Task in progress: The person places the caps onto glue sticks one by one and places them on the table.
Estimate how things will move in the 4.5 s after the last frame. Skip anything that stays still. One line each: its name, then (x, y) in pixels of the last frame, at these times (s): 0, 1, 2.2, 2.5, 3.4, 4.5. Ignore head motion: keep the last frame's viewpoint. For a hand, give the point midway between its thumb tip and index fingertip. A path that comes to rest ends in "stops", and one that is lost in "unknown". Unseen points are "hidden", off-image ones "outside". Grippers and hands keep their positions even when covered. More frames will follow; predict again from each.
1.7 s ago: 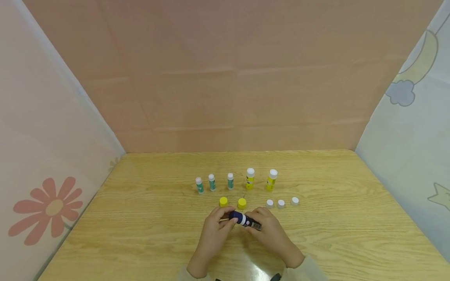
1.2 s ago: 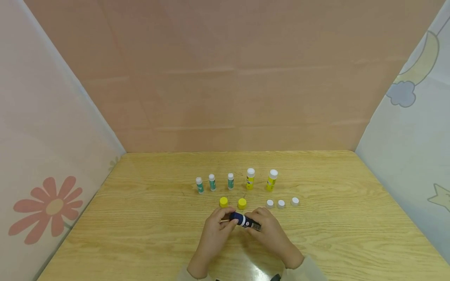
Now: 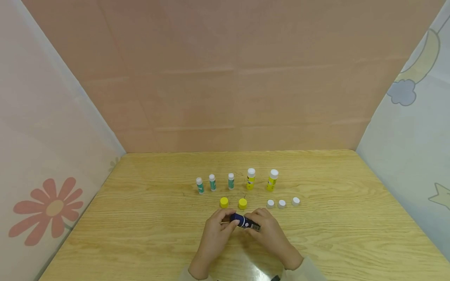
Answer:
dark blue glue stick: (250, 223) (249, 225) (250, 230) (252, 229) (258, 230) (262, 229)
dark blue cap: (236, 219) (236, 221) (238, 225) (240, 225) (249, 225) (253, 225)
left hand: (241, 219) (241, 221) (241, 225) (241, 225) (240, 225) (227, 214)
right hand: (248, 228) (248, 229) (249, 234) (250, 234) (259, 236) (263, 238)

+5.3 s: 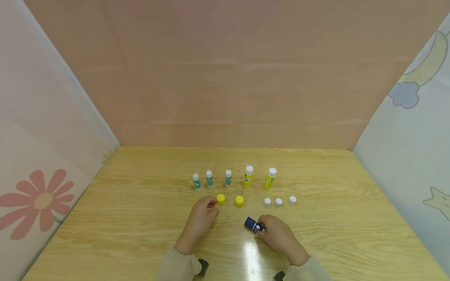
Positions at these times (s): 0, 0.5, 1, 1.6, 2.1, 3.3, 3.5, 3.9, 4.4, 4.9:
right hand: (260, 235) (261, 234) (262, 233) (272, 220) (278, 207) (281, 193) (281, 192) (280, 191) (280, 189) (279, 185)

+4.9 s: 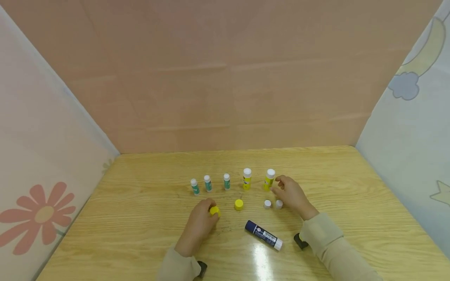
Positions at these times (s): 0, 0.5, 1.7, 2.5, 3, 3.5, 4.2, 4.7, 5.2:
yellow cap: (214, 211) (211, 216) (210, 221) (217, 221) (217, 217) (219, 216) (221, 214) stops
yellow glue stick: (269, 180) (269, 180) (273, 183) (274, 183) (272, 187) (270, 194) (265, 201) (265, 206) (263, 210)
left hand: (219, 213) (215, 216) (213, 221) (219, 220) (218, 217) (220, 216) (222, 215) (224, 212) (225, 212)
right hand: (278, 186) (275, 183) (276, 185) (277, 187) (275, 191) (273, 197) (267, 204) (265, 210) (264, 214)

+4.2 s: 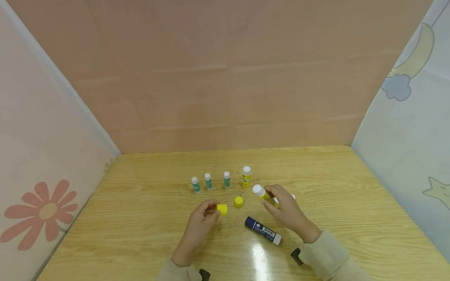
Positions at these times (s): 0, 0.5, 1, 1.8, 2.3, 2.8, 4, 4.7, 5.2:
yellow cap: (222, 209) (224, 208) (224, 207) (230, 207) (231, 208) (234, 209) (238, 211) stops
yellow glue stick: (264, 196) (264, 201) (263, 204) (260, 210) (258, 212) (258, 212) (257, 214) stops
left hand: (223, 210) (225, 207) (225, 206) (230, 207) (232, 207) (235, 208) (238, 210) (238, 212) (239, 214)
right hand: (266, 200) (264, 205) (263, 208) (260, 214) (258, 217) (257, 218) (256, 219) stops

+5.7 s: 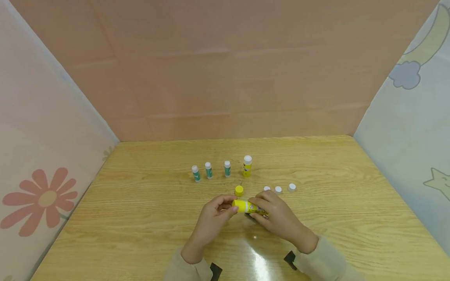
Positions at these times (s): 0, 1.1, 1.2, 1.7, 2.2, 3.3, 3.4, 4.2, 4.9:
yellow cap: (240, 206) (242, 207) (242, 208) (243, 207) (253, 202) (267, 202) (267, 202) (267, 205) (268, 205)
yellow glue stick: (255, 208) (254, 210) (255, 210) (257, 209) (266, 205) (279, 206) stops
left hand: (241, 206) (243, 207) (244, 207) (245, 207) (241, 208) (238, 205) (237, 204) (241, 197) (242, 196)
right hand: (253, 211) (252, 213) (253, 213) (254, 212) (265, 209) (280, 210) (280, 210) (280, 213) (280, 214)

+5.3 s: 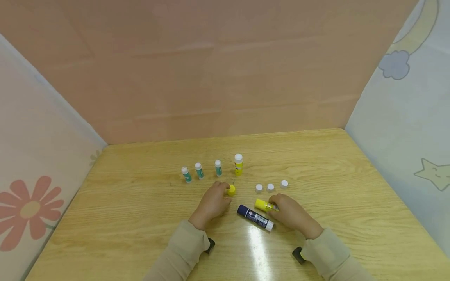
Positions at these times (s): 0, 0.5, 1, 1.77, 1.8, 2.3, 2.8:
yellow cap: (231, 190) (231, 190) (231, 190) (231, 192) (231, 192) (229, 197) (220, 200)
left hand: (234, 196) (234, 194) (236, 192) (236, 195) (236, 195) (233, 200) (227, 203)
right hand: (273, 212) (273, 207) (266, 193) (262, 186) (262, 186) (257, 181) (252, 176)

